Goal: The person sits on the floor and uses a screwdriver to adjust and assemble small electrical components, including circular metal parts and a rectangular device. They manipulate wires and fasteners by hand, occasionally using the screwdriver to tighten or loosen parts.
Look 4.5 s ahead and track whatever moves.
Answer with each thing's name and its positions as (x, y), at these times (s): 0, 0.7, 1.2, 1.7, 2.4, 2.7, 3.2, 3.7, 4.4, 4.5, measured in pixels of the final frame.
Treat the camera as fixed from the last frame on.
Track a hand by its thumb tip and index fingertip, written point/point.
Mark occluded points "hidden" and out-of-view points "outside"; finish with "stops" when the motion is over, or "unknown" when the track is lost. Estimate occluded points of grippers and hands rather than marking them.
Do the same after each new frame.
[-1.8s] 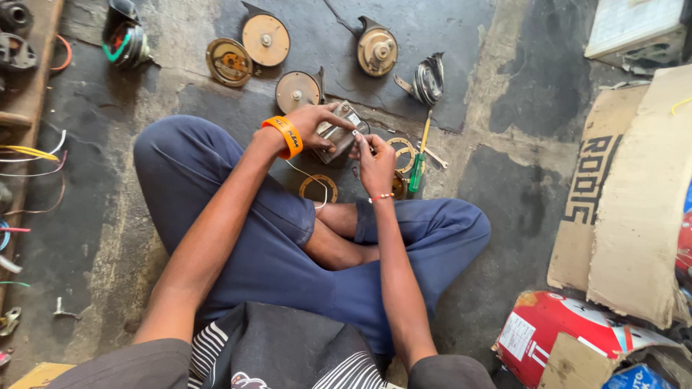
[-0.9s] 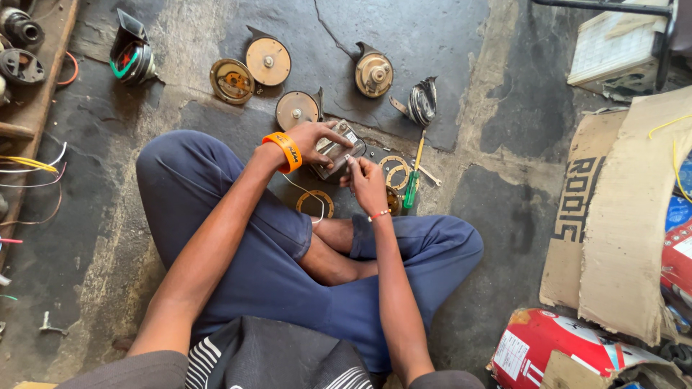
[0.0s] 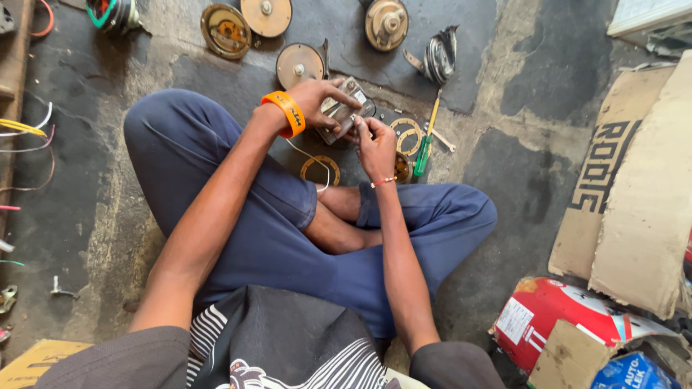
small metal contact strip: (355, 118) (351, 122) (354, 122) (383, 109) (353, 120) (347, 127) (344, 128) (345, 127) (344, 130) (353, 121)
right hand: (358, 122)/(352, 136) (355, 120)/(351, 136) (357, 122)/(351, 136) (386, 109)/(376, 121) (358, 123)/(357, 122) (348, 127)/(345, 139) (347, 128)/(343, 140) (347, 127)/(343, 139) (346, 127)/(341, 134) (354, 122)/(348, 134)

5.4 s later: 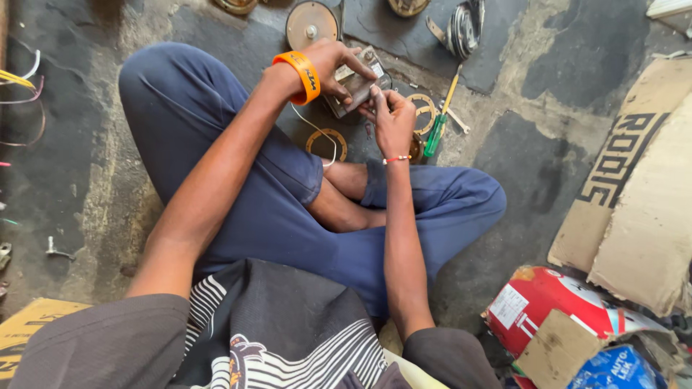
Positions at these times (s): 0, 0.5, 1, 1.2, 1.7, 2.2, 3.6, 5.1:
right hand: (377, 87)/(369, 103) (372, 91)/(369, 100) (375, 93)/(376, 91) (369, 93)/(373, 102) (368, 91)/(369, 108) (370, 94)/(369, 108) (373, 98)/(373, 101) (370, 104)/(363, 107)

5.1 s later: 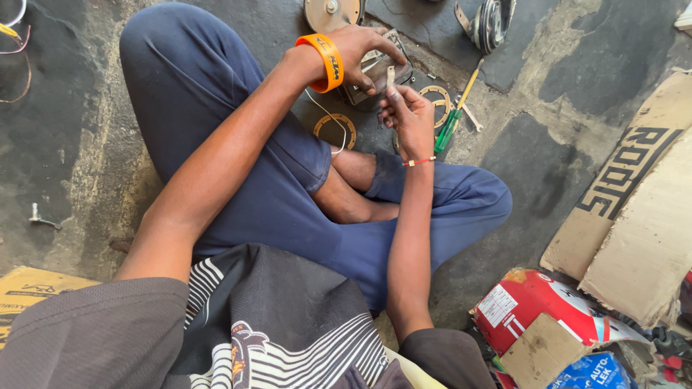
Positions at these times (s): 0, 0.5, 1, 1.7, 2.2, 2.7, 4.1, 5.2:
small metal contact strip: (390, 77) (390, 75) (394, 75) (420, 77) (398, 88) (393, 85) (376, 92) (385, 87)
right hand: (392, 91)/(385, 94) (395, 85)/(388, 97) (397, 85)/(390, 96) (413, 88)/(407, 79) (396, 94)/(404, 77) (398, 90)/(392, 91) (380, 93)/(374, 101) (387, 94)/(380, 105)

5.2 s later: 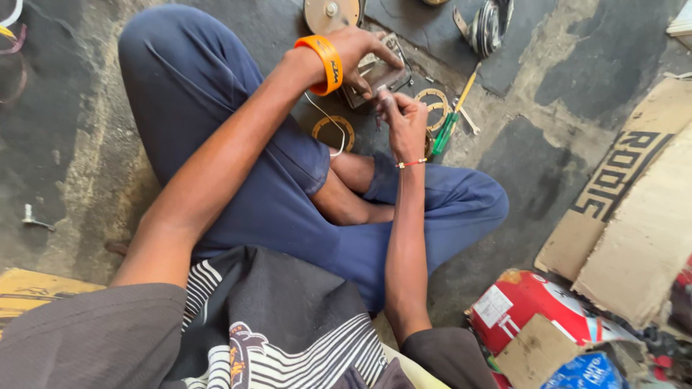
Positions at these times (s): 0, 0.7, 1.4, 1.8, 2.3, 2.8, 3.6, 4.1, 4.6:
small metal contact strip: (382, 90) (406, 88) (395, 90) (402, 84) (403, 82) (390, 83) (376, 92) stops
left hand: (363, 99)/(398, 66) (358, 96)/(398, 69) (384, 78)/(379, 38) (372, 79)/(381, 65) (379, 78)/(397, 63) (373, 96)/(401, 68) (365, 92)/(400, 68) stops
right hand: (384, 97)/(376, 107) (409, 94)/(401, 97) (404, 94)/(397, 92) (410, 91)/(406, 90) (412, 87)/(406, 90) (395, 86)/(386, 98) (381, 96)/(373, 105) (386, 94)/(377, 101) (396, 90)/(386, 95)

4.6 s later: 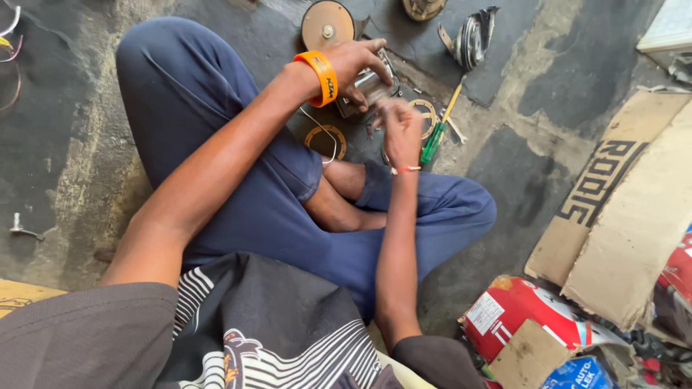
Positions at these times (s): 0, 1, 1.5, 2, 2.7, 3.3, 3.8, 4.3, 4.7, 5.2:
small metal contact strip: (371, 99) (372, 99) (391, 90) (377, 100) (389, 89) (371, 103) (370, 102) (374, 98) (378, 96) (382, 92)

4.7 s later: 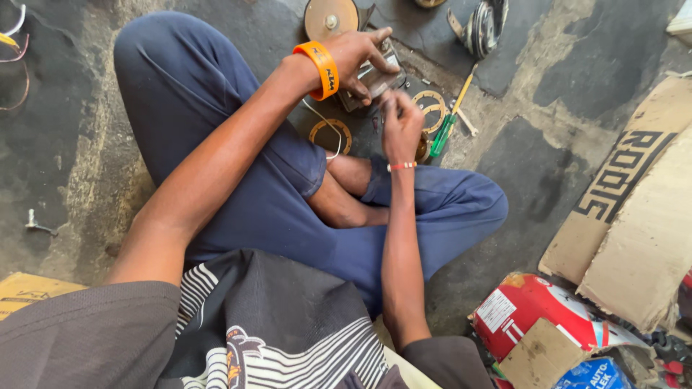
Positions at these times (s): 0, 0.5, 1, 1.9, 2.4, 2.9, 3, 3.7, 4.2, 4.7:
small metal contact strip: (382, 87) (387, 83) (404, 97) (368, 120) (368, 120) (368, 120) (368, 120) (377, 111) (378, 109) (388, 83)
left hand: (360, 102)/(397, 68) (363, 96)/(396, 64) (363, 96)/(394, 62) (367, 97)/(400, 59) (383, 199)/(429, 182) (371, 167)/(395, 154) (379, 112)/(402, 86) (358, 90)/(390, 59) (362, 93)/(392, 65) (360, 96)/(397, 65)
right hand: (388, 94)/(382, 101) (392, 88)/(387, 99) (422, 94)/(399, 91) (481, 211)/(490, 205) (492, 226)/(491, 236) (378, 121)/(389, 113) (375, 119)/(388, 115) (385, 120)/(384, 110) (378, 118)/(384, 114) (396, 87)/(392, 88)

